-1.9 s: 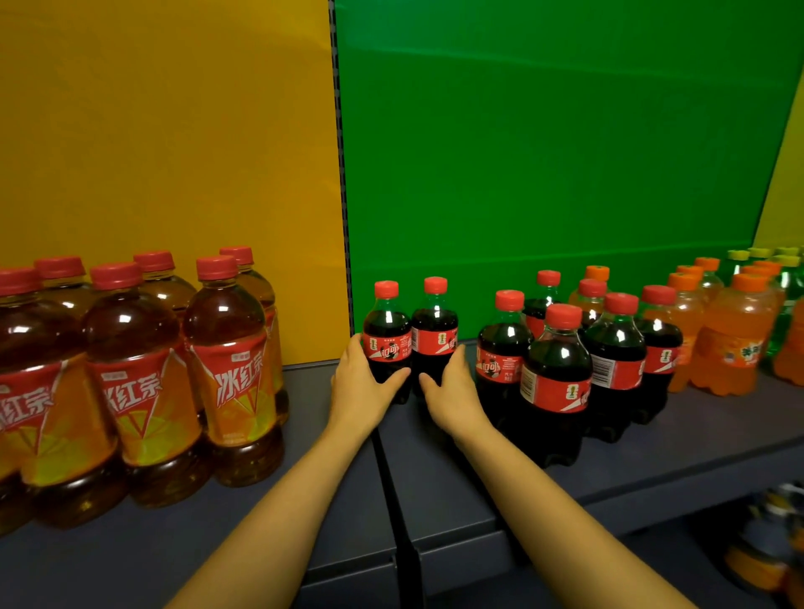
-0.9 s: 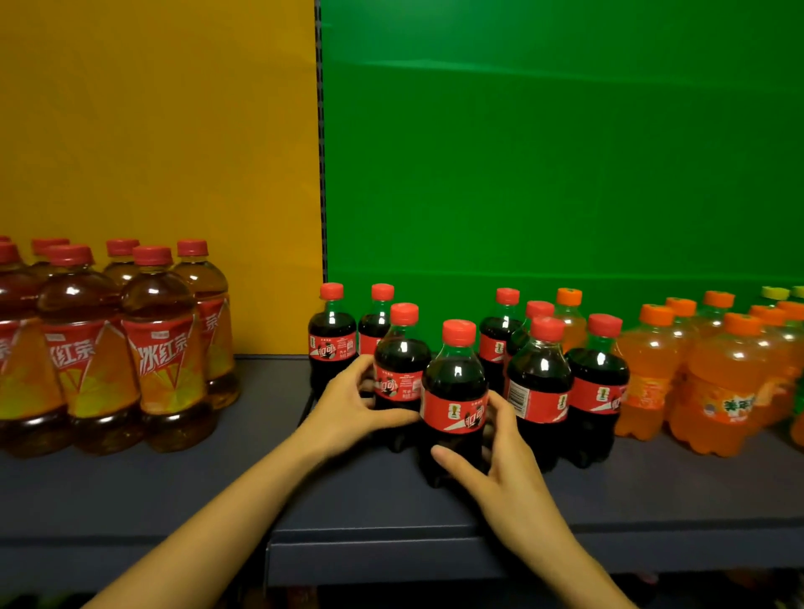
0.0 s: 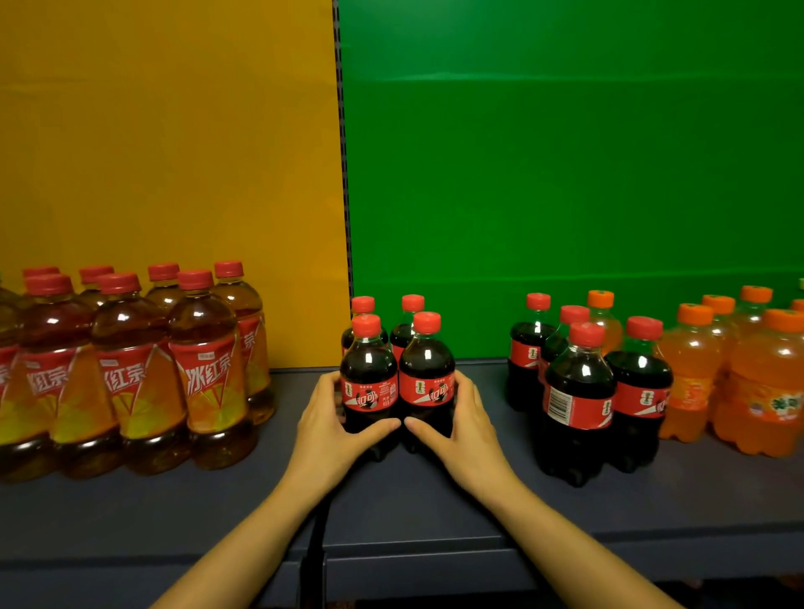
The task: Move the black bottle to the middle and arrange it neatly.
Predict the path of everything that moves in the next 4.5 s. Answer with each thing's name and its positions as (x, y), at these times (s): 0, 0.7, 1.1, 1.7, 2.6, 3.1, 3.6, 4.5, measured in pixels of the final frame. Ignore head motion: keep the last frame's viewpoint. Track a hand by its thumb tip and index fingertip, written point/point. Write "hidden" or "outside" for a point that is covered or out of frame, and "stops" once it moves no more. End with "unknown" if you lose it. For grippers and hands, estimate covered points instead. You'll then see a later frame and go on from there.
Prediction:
small cola bottle with red cap: (530, 348) (530, 348) (530, 348) (522, 349) (472, 352) (467, 352) (462, 336) (462, 336)
small cola bottle with red cap: (560, 343) (560, 343) (560, 343) (572, 338) (521, 352) (512, 351) (508, 336) (508, 336)
small cola bottle with red cap: (579, 402) (579, 402) (579, 402) (579, 402) (579, 402) (579, 402) (581, 400) (499, 383)
small cola bottle with red cap: (638, 393) (638, 393) (638, 393) (638, 393) (638, 393) (638, 393) (637, 393) (554, 378)
left hand: (399, 420)/(361, 371) (497, 377)/(485, 343) (538, 315)/(513, 285) (532, 336)/(524, 308) (487, 344)/(477, 310) (483, 335)/(475, 293) (644, 444)/(578, 369) (526, 426)/(484, 364)
right hand: (404, 416)/(436, 361) (545, 300)/(529, 279) (589, 334)/(557, 313) (585, 362)/(553, 333) (512, 337)/(526, 311) (502, 317)/(516, 299) (650, 326)/(626, 295) (535, 400)/(557, 344)

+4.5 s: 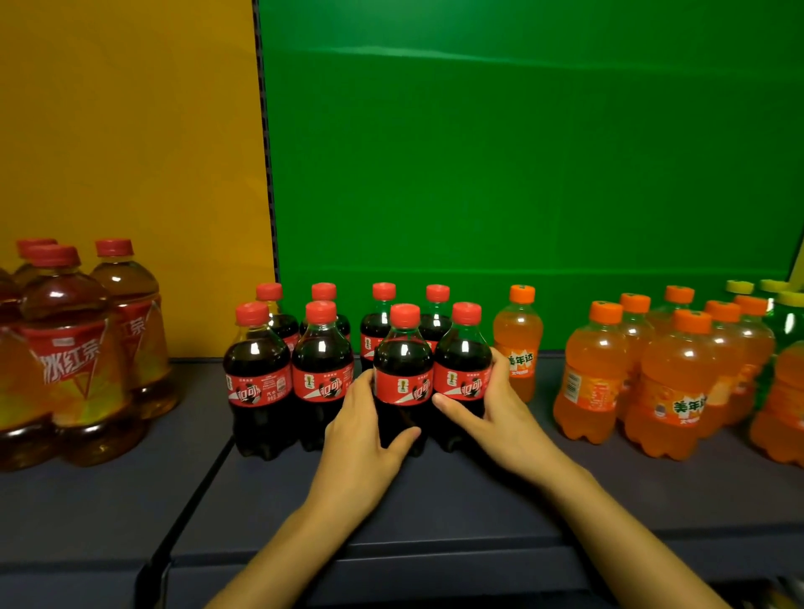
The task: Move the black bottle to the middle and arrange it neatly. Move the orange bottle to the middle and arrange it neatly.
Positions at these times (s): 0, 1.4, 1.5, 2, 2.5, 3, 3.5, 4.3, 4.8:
small cola bottle with red cap: (403, 379) (385, 376) stops
small cola bottle with red cap: (462, 375) (447, 373) stops
orange soda bottle: (518, 342) (518, 342) (518, 342) (518, 342) (518, 342) (525, 342) (534, 344) (580, 347) (670, 337)
orange soda bottle: (594, 372) (594, 372) (594, 372) (594, 372) (594, 372) (580, 368) (568, 355) (568, 346) (679, 339)
left hand: (422, 425)/(387, 358) (311, 421)/(267, 346) (307, 418)/(268, 347) (300, 386)/(248, 309) (501, 439)/(498, 408) (533, 369)/(497, 337) (524, 374)/(490, 346) (528, 377)/(491, 342) (530, 363)/(507, 323)
right hand: (431, 398)/(467, 340) (408, 410)/(439, 347) (406, 409)/(440, 346) (437, 390)/(468, 340) (595, 404)/(628, 350) (555, 418)/(576, 372) (531, 394)/(560, 365) (534, 375)/(565, 356) (671, 406)/(707, 367)

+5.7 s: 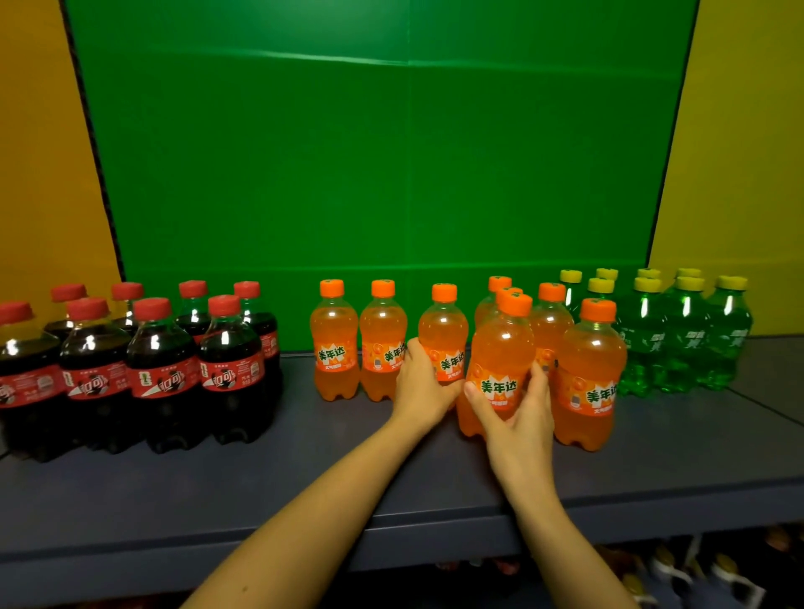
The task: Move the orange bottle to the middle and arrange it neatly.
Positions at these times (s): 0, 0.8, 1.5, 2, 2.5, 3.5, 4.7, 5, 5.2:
orange soda bottle: (443, 345) (327, 369) (331, 363) stops
orange soda bottle: (500, 370) (400, 370) (387, 361) stops
orange soda bottle: (494, 305) (494, 305) (494, 305) (494, 305) (494, 305) (473, 341) (435, 322) stops
orange soda bottle: (509, 299) (509, 299) (509, 299) (509, 299) (498, 360) (522, 356) (480, 316) stops
left hand: (470, 379)/(432, 345) (358, 404)/(326, 353) (365, 400)/(316, 335) (398, 384)/(399, 369) (471, 301)/(468, 283) (494, 317)/(474, 293) (484, 272)/(474, 248) (541, 347)/(515, 313) (553, 378)/(530, 336)
right hand: (462, 384)/(520, 348) (376, 397)/(405, 349) (363, 387)/(399, 340) (475, 322)/(488, 296) (470, 334)/(504, 286) (517, 345)/(503, 307) (512, 289)/(507, 265) (597, 376)/(589, 317) (596, 411)/(585, 358)

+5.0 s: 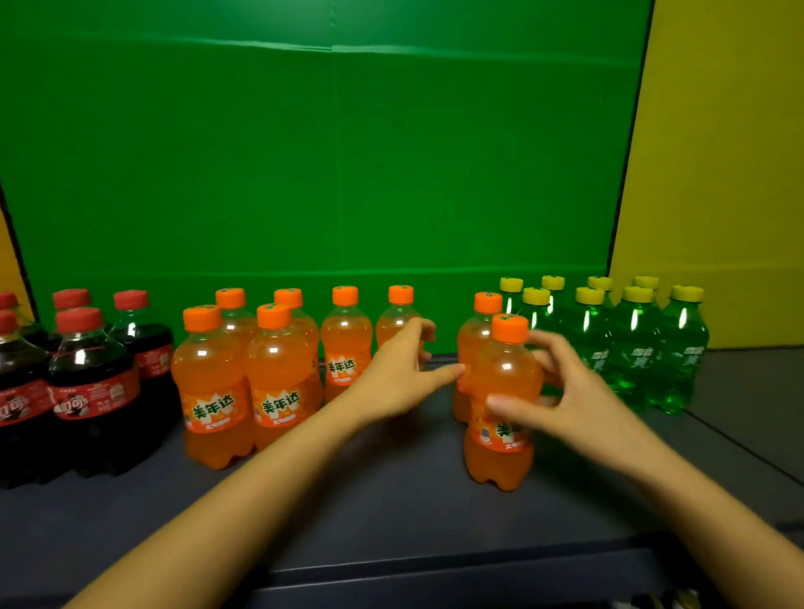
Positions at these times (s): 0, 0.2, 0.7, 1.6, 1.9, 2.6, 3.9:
orange soda bottle: (476, 349) (478, 355) (451, 370) (355, 382) (355, 378) stops
orange soda bottle: (502, 402) (513, 402) (542, 382) (417, 376) (417, 376) (408, 376) (405, 375)
left hand: (460, 367)/(439, 327) (479, 401)/(461, 352) (479, 413)/(440, 360) (383, 421)/(321, 342) (354, 414)/(315, 349) (264, 403)/(224, 347) (255, 411)/(241, 346)
right hand: (490, 411)/(500, 336) (497, 449)/(500, 383) (527, 423)/(532, 368) (387, 409)/(415, 367) (380, 428)/(425, 354) (352, 411)/(412, 341) (351, 413)/(400, 337)

